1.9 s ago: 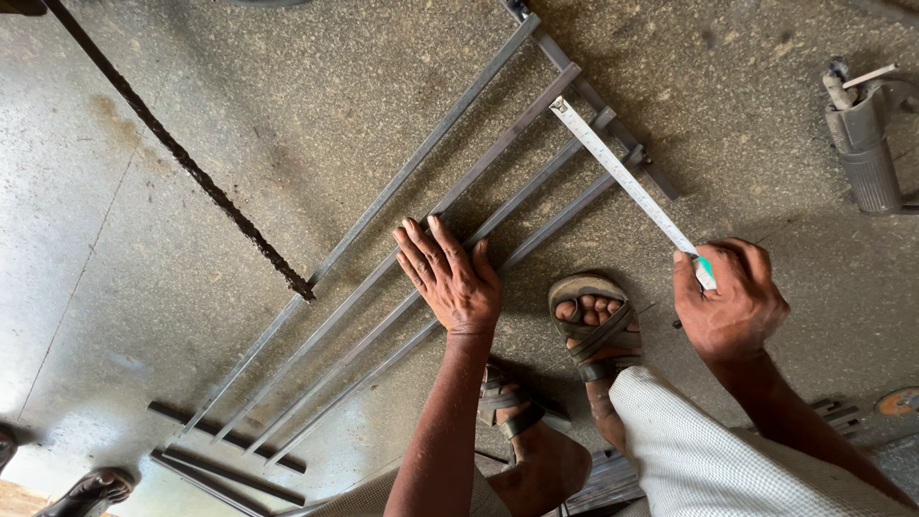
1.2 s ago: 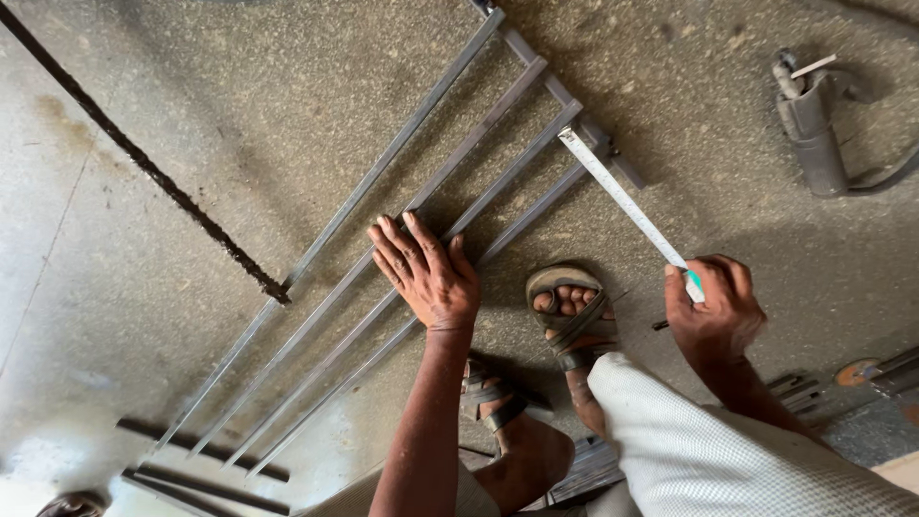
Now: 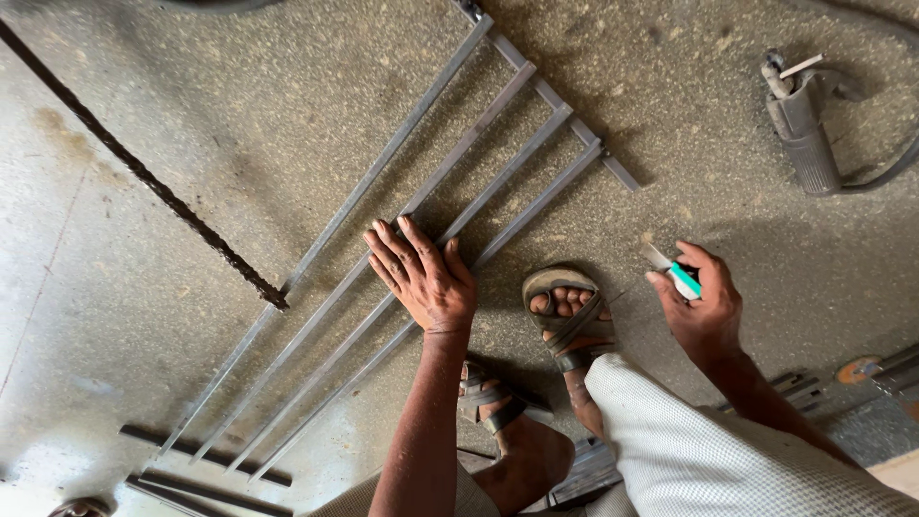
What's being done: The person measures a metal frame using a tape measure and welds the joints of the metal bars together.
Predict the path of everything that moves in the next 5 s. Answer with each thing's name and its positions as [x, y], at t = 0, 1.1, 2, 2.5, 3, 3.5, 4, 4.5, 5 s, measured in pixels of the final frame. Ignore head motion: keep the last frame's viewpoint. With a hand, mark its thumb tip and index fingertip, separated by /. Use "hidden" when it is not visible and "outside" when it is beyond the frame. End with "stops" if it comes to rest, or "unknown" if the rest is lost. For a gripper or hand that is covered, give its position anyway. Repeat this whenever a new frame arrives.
black welding electrode holder: [803, 132] [803, 132] [803, 132] [756, 104] [702, 71] [610, 70] [596, 69] [593, 72] [604, 64]
right hand: [653, 276]/[677, 250] [564, 92]/[567, 14] [749, 155]/[771, 136] unknown

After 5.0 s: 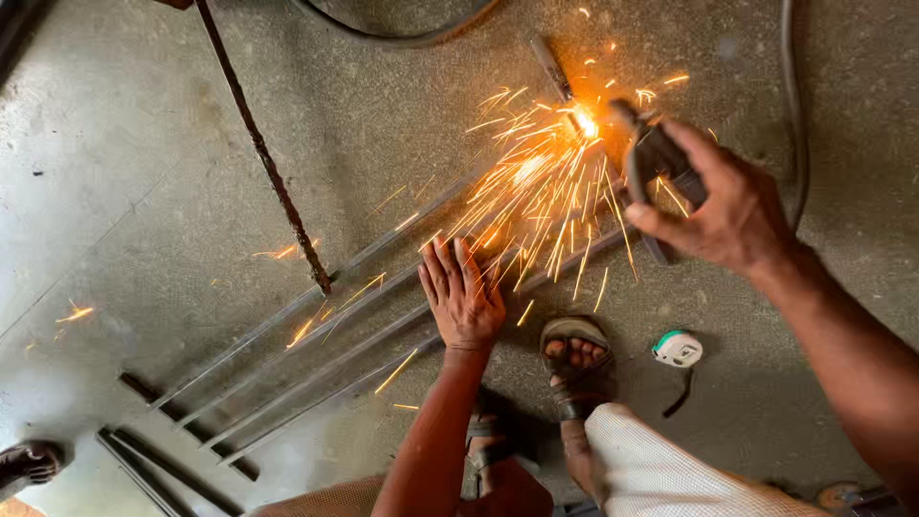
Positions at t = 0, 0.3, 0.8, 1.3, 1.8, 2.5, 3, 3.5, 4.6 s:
black welding electrode holder: [662, 155] [684, 128] [669, 126] [667, 129] [660, 127] [694, 153] [684, 173] [683, 175] [751, 168]
right hand: [640, 216]/[658, 155] [671, 183]/[688, 101] [660, 192]/[680, 102] [661, 182]/[662, 101] [658, 189]/[665, 111] [691, 221]/[704, 131] [674, 237]/[690, 147] [677, 233]/[681, 143] [724, 226]/[763, 173]

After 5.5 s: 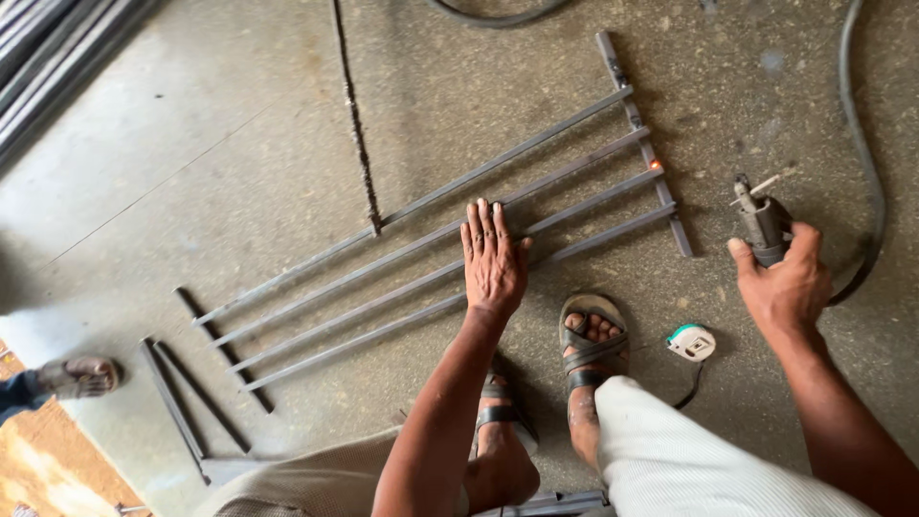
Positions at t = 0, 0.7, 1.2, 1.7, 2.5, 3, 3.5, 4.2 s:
green and white tape measure: [691, 342] [679, 350] [632, 456] outside outside outside [199, 466] [239, 459]
black welding electrode holder: [764, 227] [687, 302] [703, 281] [351, 404] outside [231, 134] [267, 134] [283, 153]
left hand: [523, 240]/[490, 207] [452, 420]/[432, 406] outside/[326, 463] outside outside [201, 500]/[179, 500] [222, 447]/[211, 450] [249, 437]/[255, 430]
right hand: [730, 248]/[783, 239] [657, 346]/[707, 339] [639, 425]/[654, 405] outside outside [182, 182]/[194, 168] [255, 194]/[235, 169] [228, 376]/[235, 372]

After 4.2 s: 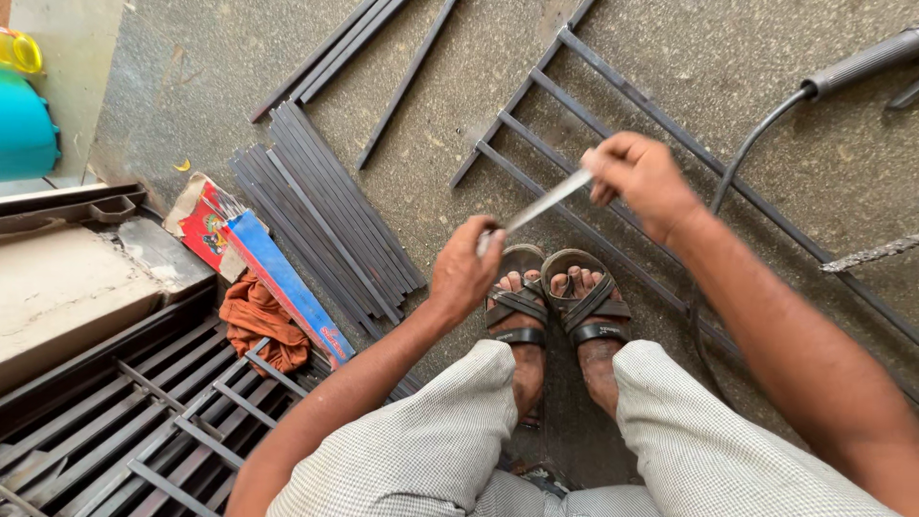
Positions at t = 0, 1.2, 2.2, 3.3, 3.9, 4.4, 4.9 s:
green and white tape measure: [484, 244] [439, 230] [437, 232] [437, 230] [437, 229] [437, 225] [477, 207]
left hand: [506, 234]/[497, 224] [452, 217]/[443, 224] [450, 212]/[447, 217] [450, 211]/[448, 216] [451, 210]/[448, 215] [448, 206]/[447, 212] [484, 192]/[481, 198]
right hand: [580, 170]/[579, 171] [591, 195]/[603, 187] [589, 193]/[599, 183] [591, 194]/[599, 181] [591, 193]/[599, 180] [593, 187]/[617, 179] [599, 193]/[612, 160]

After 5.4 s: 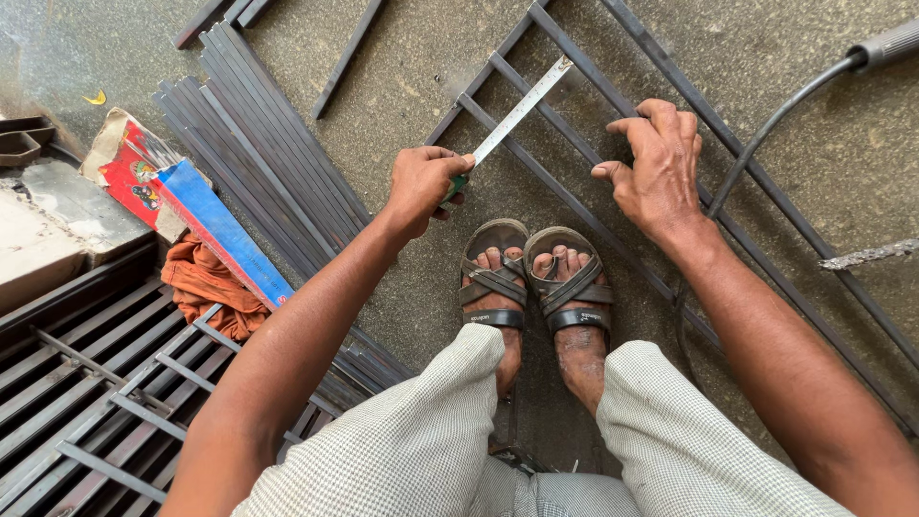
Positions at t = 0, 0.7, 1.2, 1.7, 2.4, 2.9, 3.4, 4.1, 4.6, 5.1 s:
green and white tape measure: [454, 184] [454, 187] [452, 187] [433, 178] [474, 146] [476, 146] [480, 156] stops
left hand: [470, 160]/[465, 168] [468, 161]/[465, 170] [469, 161]/[464, 172] [451, 157]/[444, 165] [495, 119]/[485, 132] [496, 118]/[486, 131] [503, 126]/[494, 138] stops
right hand: [595, 171]/[613, 131] [594, 172]/[612, 134] [594, 172]/[613, 135] [597, 164]/[615, 133] [598, 163]/[615, 133] [602, 164]/[617, 131] [600, 165]/[616, 132] [599, 165]/[616, 133] [596, 167]/[608, 157] [598, 168]/[605, 162]

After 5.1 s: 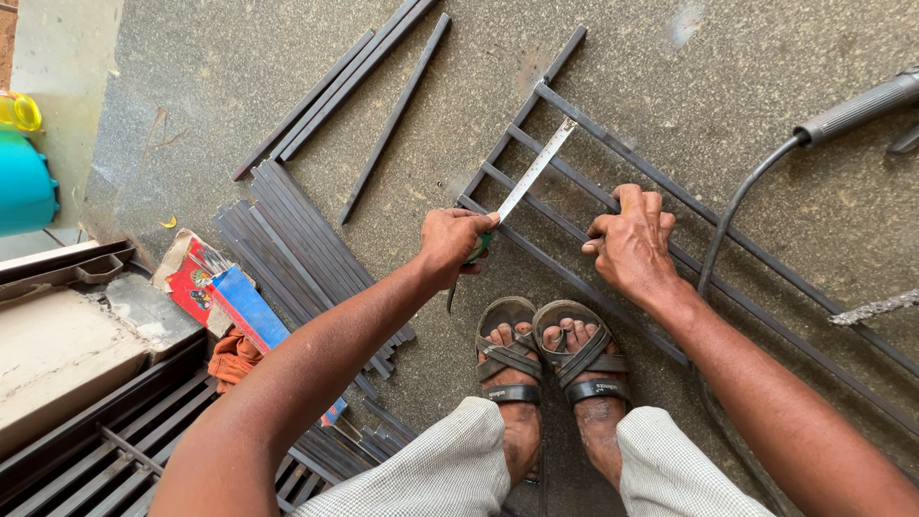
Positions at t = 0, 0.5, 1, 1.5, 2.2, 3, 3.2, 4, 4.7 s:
green and white tape measure: [480, 246] [458, 258] [452, 271] [454, 271] [451, 272] [430, 299] stops
left hand: [497, 218]/[491, 229] [475, 233]/[471, 239] [466, 247]/[463, 253] [469, 247]/[466, 255] [463, 246]/[464, 253] [445, 275]/[445, 282] stops

